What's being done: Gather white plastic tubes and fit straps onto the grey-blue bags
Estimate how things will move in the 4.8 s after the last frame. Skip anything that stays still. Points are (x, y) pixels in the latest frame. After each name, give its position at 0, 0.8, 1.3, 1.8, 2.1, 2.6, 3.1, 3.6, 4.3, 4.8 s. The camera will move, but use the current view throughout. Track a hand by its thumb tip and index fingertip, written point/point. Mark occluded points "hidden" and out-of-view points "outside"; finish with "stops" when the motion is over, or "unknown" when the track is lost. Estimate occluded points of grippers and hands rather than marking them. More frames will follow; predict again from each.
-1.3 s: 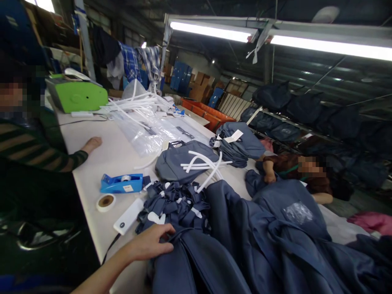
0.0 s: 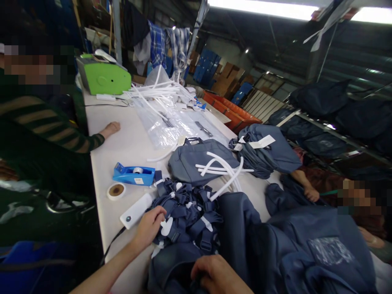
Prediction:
grey-blue duffel bag: (176, 271) (181, 263) (182, 273) (183, 286) outside outside outside outside outside outside
dark blue strap with white tie: (167, 225) (170, 200) (171, 201) (176, 218) (185, 233) (182, 242) (185, 244) (185, 245) (185, 247) (185, 251)
left hand: (163, 214)/(167, 217) (174, 204)/(183, 182) (182, 230)/(186, 197) (169, 265)/(184, 225) (191, 257)/(192, 259) (183, 245)/(179, 259) (187, 252)/(185, 258) (190, 259)/(187, 254) (186, 257)/(183, 261) (188, 263)/(182, 266)
right hand: (206, 286)/(190, 281) (205, 275)/(195, 270) unknown

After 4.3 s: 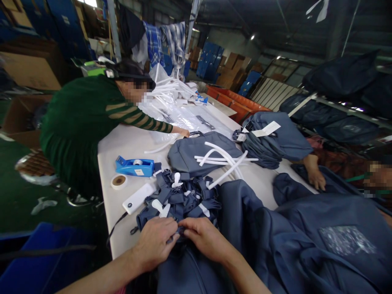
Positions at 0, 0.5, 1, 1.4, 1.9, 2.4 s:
grey-blue duffel bag: (185, 270) (185, 272) (185, 276) (185, 281) (185, 281) (186, 284)
dark blue strap with white tie: (179, 229) (179, 232) (178, 231) (178, 230) (179, 235) (181, 237)
left hand: (176, 235)/(173, 238) (177, 239)/(172, 242) (177, 242)/(172, 246) (179, 243)/(172, 246) (176, 248)/(168, 251) (179, 251)/(172, 254)
right hand: (187, 235)/(175, 233) (194, 242)/(186, 244) (185, 248)/(185, 243) (186, 239)/(182, 234) (185, 252)/(184, 252) (186, 248)/(186, 248)

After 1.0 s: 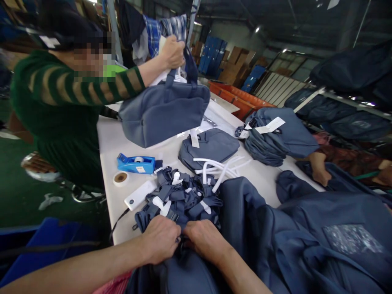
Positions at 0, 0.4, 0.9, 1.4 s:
grey-blue duffel bag: (185, 271) (185, 276) (185, 277) (186, 279)
left hand: (177, 238)/(173, 242) (179, 239)/(172, 242) (176, 244)/(168, 247) (179, 247)/(172, 250)
right hand: (185, 244)/(186, 240) (186, 236)/(182, 231) (185, 248)/(185, 248) (187, 244)/(187, 244)

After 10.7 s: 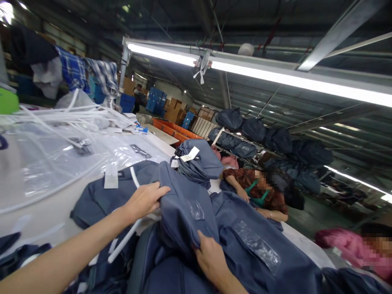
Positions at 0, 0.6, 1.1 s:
grey-blue duffel bag: (184, 225) (233, 209) hidden
left hand: (155, 199)/(167, 191) (197, 122)/(211, 111) unknown
right hand: (200, 244)/(196, 233) (300, 151)/(294, 141) unknown

